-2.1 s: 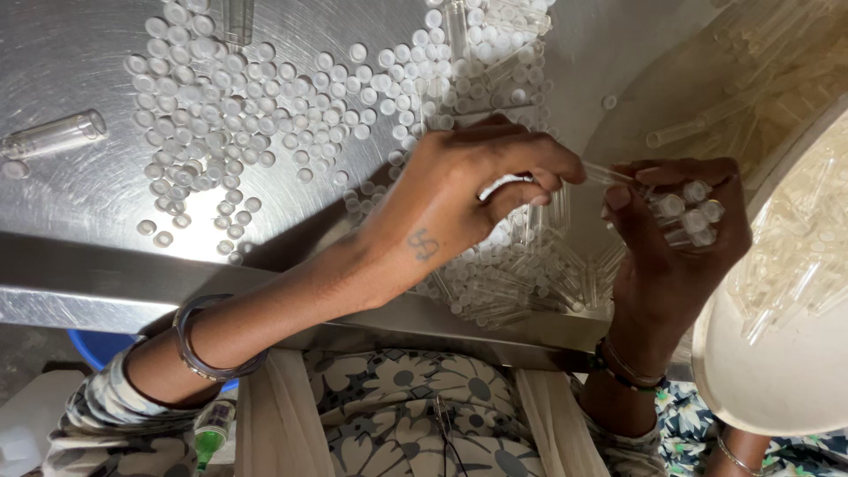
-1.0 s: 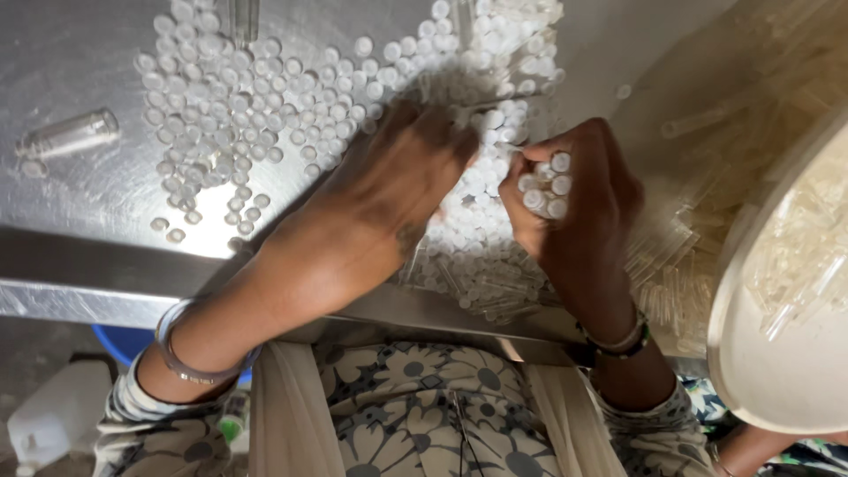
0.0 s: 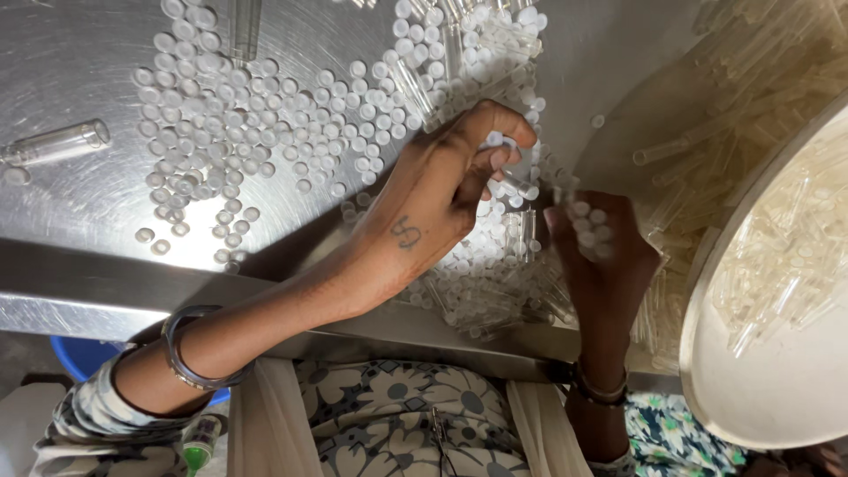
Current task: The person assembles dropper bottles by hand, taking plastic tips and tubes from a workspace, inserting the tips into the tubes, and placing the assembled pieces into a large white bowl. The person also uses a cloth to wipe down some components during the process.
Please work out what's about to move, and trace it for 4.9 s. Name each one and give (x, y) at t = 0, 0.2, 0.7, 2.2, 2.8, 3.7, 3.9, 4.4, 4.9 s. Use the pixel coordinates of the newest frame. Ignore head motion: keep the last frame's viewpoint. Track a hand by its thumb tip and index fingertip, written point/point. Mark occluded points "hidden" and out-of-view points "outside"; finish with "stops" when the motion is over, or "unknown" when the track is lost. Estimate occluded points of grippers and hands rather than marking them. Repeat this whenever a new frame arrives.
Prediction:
bunch of clear tubes with white caps: (590, 228) (633, 234) (640, 238) (542, 192) (609, 241) (676, 240) (548, 214) (679, 233) hidden
clear plastic tube: (562, 189) (594, 189) (564, 197) hidden hidden hidden hidden hidden hidden
clear plastic tube: hidden hidden hidden hidden hidden (602, 192) (522, 174) hidden hidden
left hand: (504, 170)/(525, 152) (523, 169)/(538, 151) (469, 205)/(536, 193) (371, 210)/(459, 132) (418, 152)/(461, 117) (533, 177)/(534, 165) (503, 157)/(514, 142) (384, 159)/(434, 111) (413, 166)/(459, 98)
right hand: (550, 213)/(577, 202) (577, 216)/(617, 206) (585, 232)/(598, 200) (482, 192)/(523, 175) (565, 229)/(586, 223) (606, 189)/(662, 190) (512, 190)/(543, 185) (580, 181)/(618, 176) (774, 243)/outside

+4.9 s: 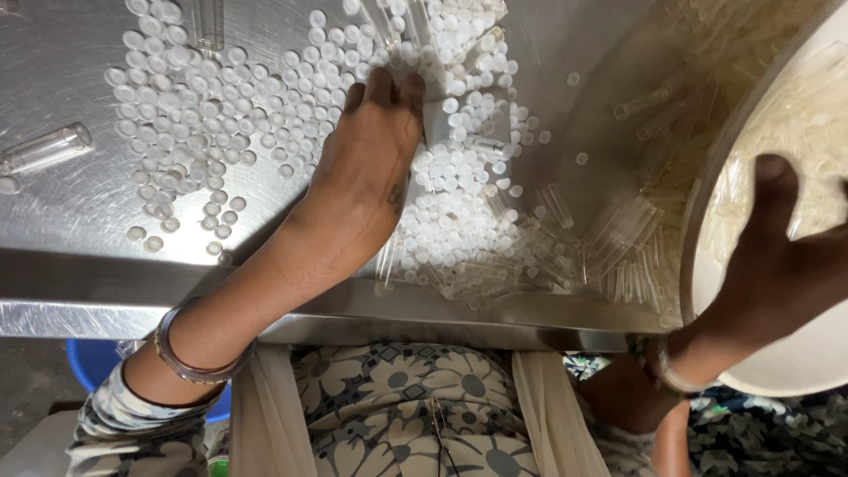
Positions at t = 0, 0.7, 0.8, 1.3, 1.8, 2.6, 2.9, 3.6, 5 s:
bunch of clear tubes with white caps: hidden hidden hidden hidden (621, 194) (631, 104) hidden hidden (550, 212)
left hand: (372, 150)/(408, 74) (404, 126)/(444, 103) (422, 112)/(456, 90) (495, 150)/(509, 122) (466, 140)/(469, 99) (376, 151)/(403, 142) (393, 130)/(429, 101) (441, 104)/(467, 77) (484, 186)/(484, 158)
right hand: (761, 192)/outside (788, 200)/(809, 184) (780, 229)/(801, 212) (527, 232)/(542, 189) (562, 179)/(595, 153) (605, 91)/(611, 83) outside (585, 16)/outside (511, 182)/(522, 165)

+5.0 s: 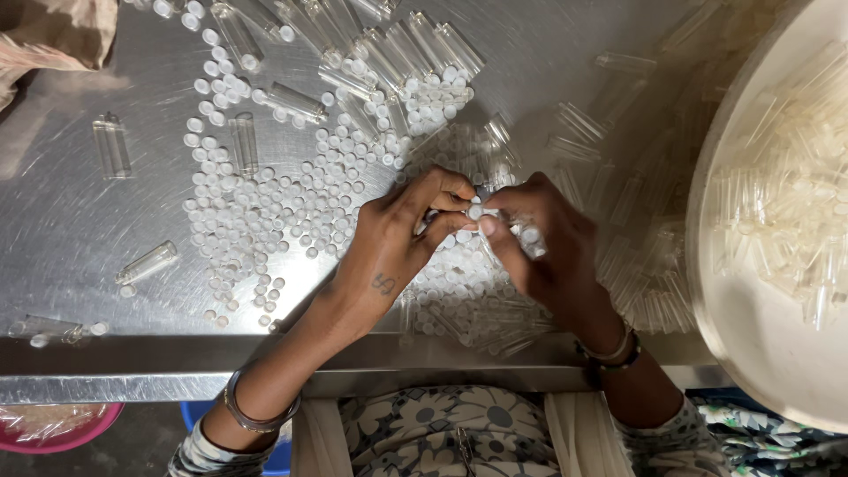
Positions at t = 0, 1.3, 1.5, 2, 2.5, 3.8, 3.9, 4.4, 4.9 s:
bunch of clear tubes with white caps: (527, 238) (545, 170) (555, 167) (575, 224) (570, 234) (505, 216) (505, 224) (592, 218) (572, 225)
left hand: (465, 224)/(463, 200) (475, 203)/(489, 196) (473, 206)/(485, 201) (447, 179)/(455, 165) (433, 176)/(448, 160) (420, 285)/(411, 197) (421, 301)/(400, 210) (378, 272)/(392, 238) (441, 224)/(452, 207)
right hand: (486, 218)/(492, 202) (538, 171)/(540, 153) (537, 170)/(543, 148) (516, 219)/(537, 203) (520, 215)/(540, 221) (470, 223)/(493, 201) (477, 236)/(492, 209) (582, 216)/(589, 193) (552, 252)/(538, 179)

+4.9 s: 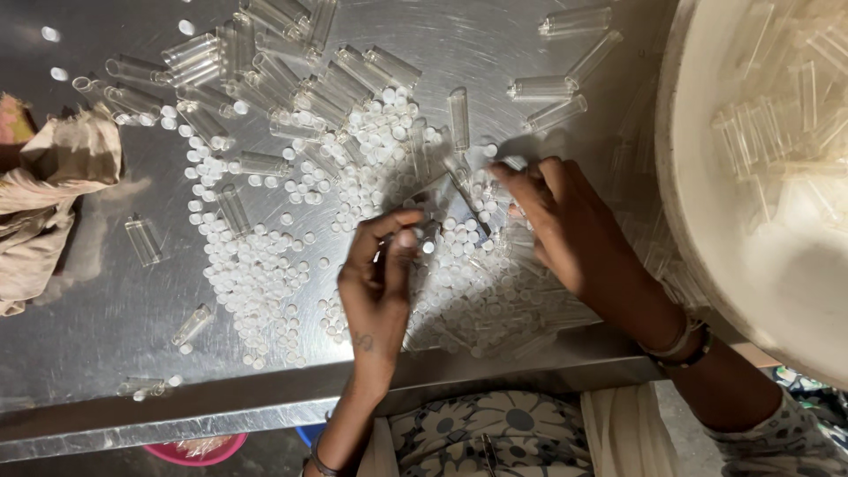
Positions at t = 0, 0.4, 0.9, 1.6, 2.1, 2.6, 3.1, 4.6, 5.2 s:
bunch of clear tubes with white caps: (539, 207) (523, 217) (545, 196) (580, 165) (529, 141) (510, 173) (492, 205) (409, 242) (472, 227)
left hand: (406, 237)/(415, 217) (431, 252)/(435, 241) (402, 254)/(394, 224) (368, 275)/(387, 235) (384, 253)/(386, 240) (392, 233)/(391, 222) (417, 249)/(414, 228) (375, 227)/(380, 204) (318, 256)/(292, 202)
right hand: (537, 235)/(495, 167) (486, 218)/(490, 185) (452, 273)/(420, 234) (507, 165)/(526, 163) (551, 153)/(546, 105) (531, 168)/(521, 101) (449, 208)/(459, 161) (393, 252)/(388, 228) (469, 253)/(459, 219)

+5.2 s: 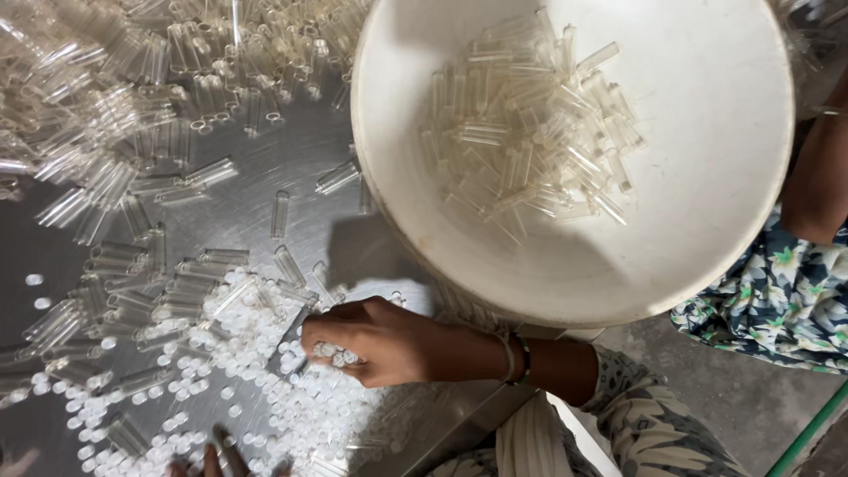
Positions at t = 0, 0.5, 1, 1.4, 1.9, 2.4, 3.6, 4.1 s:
bunch of clear tubes with white caps: (335, 354) (337, 346) (339, 339) (341, 334) (370, 292) (365, 307) (338, 362) (331, 235)
left hand: (282, 442)/(233, 416) (266, 421)/(228, 398) (253, 414)/(254, 403) (276, 390)/(267, 372) (308, 354)/(299, 344) (330, 387)/(315, 371) (293, 413)/(276, 380) (313, 372)/(312, 360)
right hand: (347, 373)/(320, 357) (385, 336)/(350, 309) (373, 339)/(355, 324) (349, 352)/(333, 322) (379, 301)/(340, 284) (356, 336)/(341, 318) (324, 377)/(316, 363) (319, 255)/(318, 241)

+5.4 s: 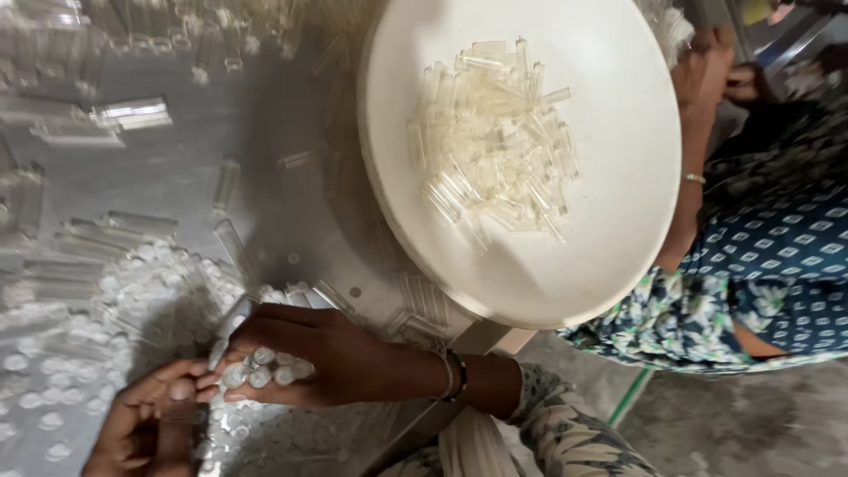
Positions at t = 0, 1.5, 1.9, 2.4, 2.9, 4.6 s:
bunch of clear tubes with white caps: (265, 370) (300, 326) (271, 365) (360, 315) hidden hidden
left hand: (202, 396)/(209, 361) (232, 361)/(205, 345) (243, 366)/(224, 347) (241, 394)/(218, 320) (197, 390)/(208, 352) (232, 336)/(225, 314)
right hand: (240, 406)/(227, 367) (255, 351)/(248, 327) (251, 383)/(246, 363) (316, 298)/(320, 277) (427, 179)/(487, 111) unknown

